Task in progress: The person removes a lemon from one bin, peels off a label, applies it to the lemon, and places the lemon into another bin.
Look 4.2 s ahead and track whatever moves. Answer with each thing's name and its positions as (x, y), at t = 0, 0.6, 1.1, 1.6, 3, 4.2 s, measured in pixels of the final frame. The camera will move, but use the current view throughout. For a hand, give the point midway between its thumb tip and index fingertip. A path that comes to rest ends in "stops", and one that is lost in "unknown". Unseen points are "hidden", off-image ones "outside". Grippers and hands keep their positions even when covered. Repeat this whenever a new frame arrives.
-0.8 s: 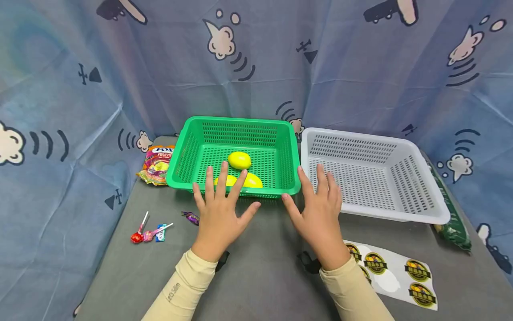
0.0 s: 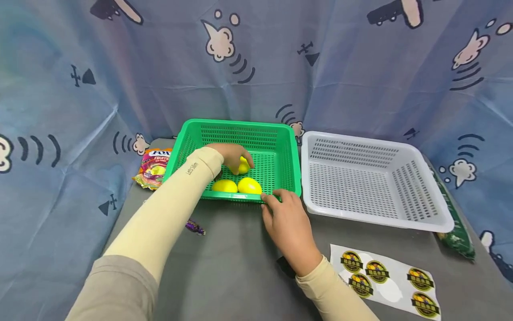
yellow lemon: (242, 165) (240, 174) (242, 239) (241, 242) (244, 241) (257, 231)
white label sheet: (386, 282) (386, 282) (386, 282) (388, 281) (331, 247) (331, 247)
round black and gold label: (351, 261) (351, 261) (351, 261) (352, 260) (322, 245) (255, 230)
round black and gold label: (360, 285) (360, 285) (361, 284) (361, 283) (315, 258) (315, 258)
round black and gold label: (377, 271) (377, 271) (377, 271) (379, 269) hidden (324, 242)
left hand: (254, 170) (259, 175) (268, 238) (358, 255) (265, 235) (260, 218)
right hand: (271, 201) (273, 203) (281, 200) (372, 247) (336, 245) (286, 220)

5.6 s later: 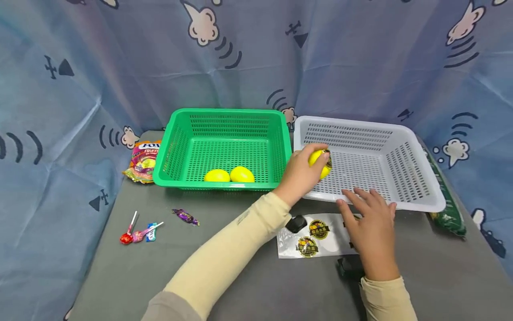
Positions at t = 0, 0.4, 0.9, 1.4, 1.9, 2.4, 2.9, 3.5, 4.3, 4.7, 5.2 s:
yellow lemon: (320, 164) (362, 168) stops
yellow lemon: (242, 176) (242, 176) (242, 176) (246, 175) (248, 155) (242, 233) (236, 238) (236, 238) (238, 239) (252, 231) (259, 227)
round black and gold label: (328, 160) (346, 165) (371, 173) hidden hidden hidden hidden hidden hidden hidden hidden
round black and gold label: (307, 247) (307, 247) (307, 247) hidden hidden hidden (306, 246) (303, 245) (317, 245) (294, 235) (266, 231)
left hand: (334, 151) (348, 166) (268, 214) (255, 167) (264, 158) (257, 234) (304, 235) (310, 237) (250, 237) (267, 231) (267, 221)
right hand: (349, 197) (349, 196) (305, 176) (266, 185) (268, 185) (268, 185) (324, 224) (321, 242) (333, 247) (311, 236) (282, 230)

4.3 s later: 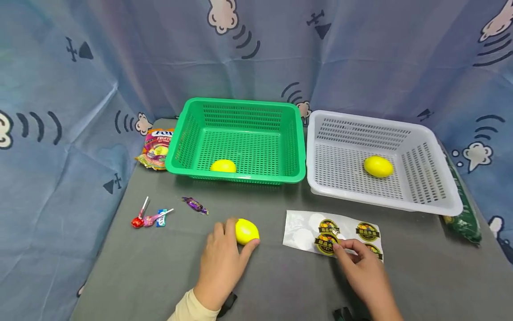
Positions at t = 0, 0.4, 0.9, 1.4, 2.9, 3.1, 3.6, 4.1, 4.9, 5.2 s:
yellow lemon: (246, 232) (260, 225) (268, 221) (268, 224) (307, 187) (347, 166) (346, 149) stops
yellow lemon: (224, 167) (224, 167) (224, 167) (224, 167) (224, 167) (224, 167) (224, 167) (224, 167) (230, 167) (228, 142)
round black and gold label: (326, 243) (304, 231) (277, 225) (270, 226) (312, 180) (355, 159) (354, 151) (352, 142) stops
left hand: (258, 230) (276, 225) (277, 215) (269, 210) (317, 173) (363, 152) (357, 167) (277, 228) (244, 165) (244, 142)
right hand: (341, 246) (320, 233) (291, 226) (293, 222) (365, 197) (365, 196) (365, 196) (331, 174) (276, 180) (277, 179)

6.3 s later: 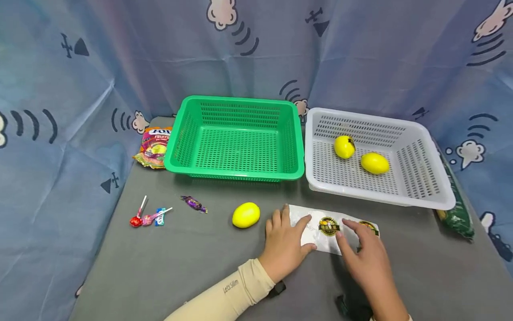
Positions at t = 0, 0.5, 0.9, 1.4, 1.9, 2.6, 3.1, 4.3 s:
yellow lemon: (246, 215) (246, 215) (246, 215) (246, 215) (246, 215) (259, 223) (267, 224) (278, 196)
round black and gold label: (329, 226) (326, 225) (328, 237) (328, 242) (335, 238) (278, 230) (269, 226) (280, 193)
left hand: (320, 230) (322, 220) (321, 224) (319, 224) (322, 223) (267, 217) (269, 214) (279, 187)
right hand: (346, 225) (344, 232) (341, 228) (338, 239) (352, 240) (297, 231) (286, 224) unknown

